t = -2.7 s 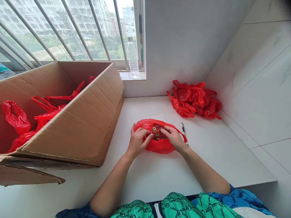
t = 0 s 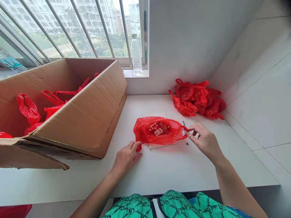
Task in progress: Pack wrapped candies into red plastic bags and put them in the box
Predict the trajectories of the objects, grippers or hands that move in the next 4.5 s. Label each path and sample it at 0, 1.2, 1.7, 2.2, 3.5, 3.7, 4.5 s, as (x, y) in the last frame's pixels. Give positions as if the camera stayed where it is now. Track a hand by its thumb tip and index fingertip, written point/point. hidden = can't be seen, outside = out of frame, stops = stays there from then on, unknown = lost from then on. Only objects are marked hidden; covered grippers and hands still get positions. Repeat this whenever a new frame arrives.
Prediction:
red plastic bag of candies: (158, 131) (161, 118) (159, 123) (154, 128) (156, 132) (154, 132) (154, 134)
left hand: (138, 152)/(140, 146) (162, 116)/(155, 99) (158, 118)/(159, 123) (153, 115)/(155, 120) (155, 131)/(155, 121) (152, 128)/(150, 118) (153, 130)/(151, 121)
right hand: (187, 132)/(188, 132) (162, 104)/(153, 104) (153, 113)/(149, 108) (155, 118)/(154, 115) (153, 136)/(154, 117) (152, 133)/(153, 117) (152, 135)/(152, 120)

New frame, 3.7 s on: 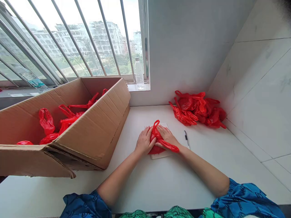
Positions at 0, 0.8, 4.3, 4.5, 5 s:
red plastic bag of candies: (185, 116) (185, 116) (181, 110) (174, 109) (158, 137)
left hand: (155, 138)/(153, 128) (156, 139)/(154, 131) (133, 161)/(139, 159) (139, 156)/(146, 157) (154, 141)/(154, 133)
right hand: (155, 143)/(155, 127) (155, 145)/(155, 130) (177, 113)/(179, 110) (180, 110)/(176, 108) (169, 141)/(165, 132)

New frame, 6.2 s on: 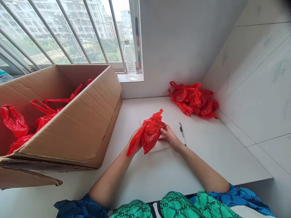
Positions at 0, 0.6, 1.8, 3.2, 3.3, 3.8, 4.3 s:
red plastic bag of candies: (151, 131) (154, 133) (154, 137) (157, 134) (157, 134) (157, 138) (144, 151)
right hand: (161, 129)/(159, 124) (163, 129)/(162, 123) (163, 131)/(160, 128) (155, 134)/(155, 124) (155, 134)/(155, 124) (157, 135)/(156, 125) (168, 133)/(164, 130)

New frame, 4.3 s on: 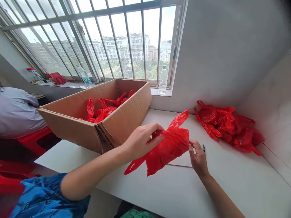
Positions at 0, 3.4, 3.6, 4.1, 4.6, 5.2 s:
red plastic bag of candies: hidden (208, 107) (193, 107) (177, 128) (174, 133) (174, 137)
left hand: (161, 136)/(162, 135) (153, 139)/(159, 141) (155, 133)/(160, 131) (170, 126)/(172, 121) (167, 127)/(167, 124) (172, 134)/(172, 128)
right hand: (188, 146)/(185, 142) (201, 107)/(202, 105) (197, 110)/(194, 108) (183, 133)/(185, 133) (190, 136)/(188, 136) (173, 138)/(176, 130)

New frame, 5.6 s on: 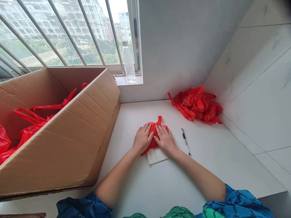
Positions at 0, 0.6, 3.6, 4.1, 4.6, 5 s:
red plastic bag of candies: (155, 135) (151, 135) (65, 101) stops
red plastic bag of candies: (184, 110) (184, 110) (184, 110) (168, 111) (157, 144) (157, 138)
left hand: (152, 132)/(152, 125) (146, 128)/(150, 124) unknown
right hand: (154, 137)/(155, 126) (156, 135)/(157, 125) (176, 114)/(174, 112) (178, 103)/(174, 105) (164, 138)/(166, 138) (167, 138)/(167, 139)

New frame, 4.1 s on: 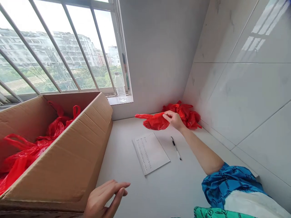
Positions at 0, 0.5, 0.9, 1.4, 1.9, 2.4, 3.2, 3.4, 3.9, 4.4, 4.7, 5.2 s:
red plastic bag of candies: (156, 122) (149, 150) (150, 145) (148, 144) (148, 145) (151, 145) (145, 150) (146, 151) (150, 150) (150, 149) (149, 149) (150, 147)
left hand: (121, 191)/(131, 188) (146, 150)/(148, 146) (144, 151)/(146, 152) (145, 150)/(146, 146) (135, 147)/(136, 148) (140, 147)/(142, 147) (132, 161)/(131, 166) (127, 160)/(128, 163) (141, 153)/(137, 159) (144, 159)/(141, 149) (144, 162)/(141, 146) (142, 151)/(142, 147)
right hand: (164, 115)/(162, 117) (157, 147)/(159, 147) (160, 147)/(160, 148) (157, 147)/(158, 140) (164, 141)/(163, 142) (163, 140)/(163, 141) (150, 152)/(151, 152) (157, 162)/(154, 152) (160, 155)/(158, 150) (160, 146)/(159, 149) (156, 147)/(157, 148) (148, 142)/(147, 143)

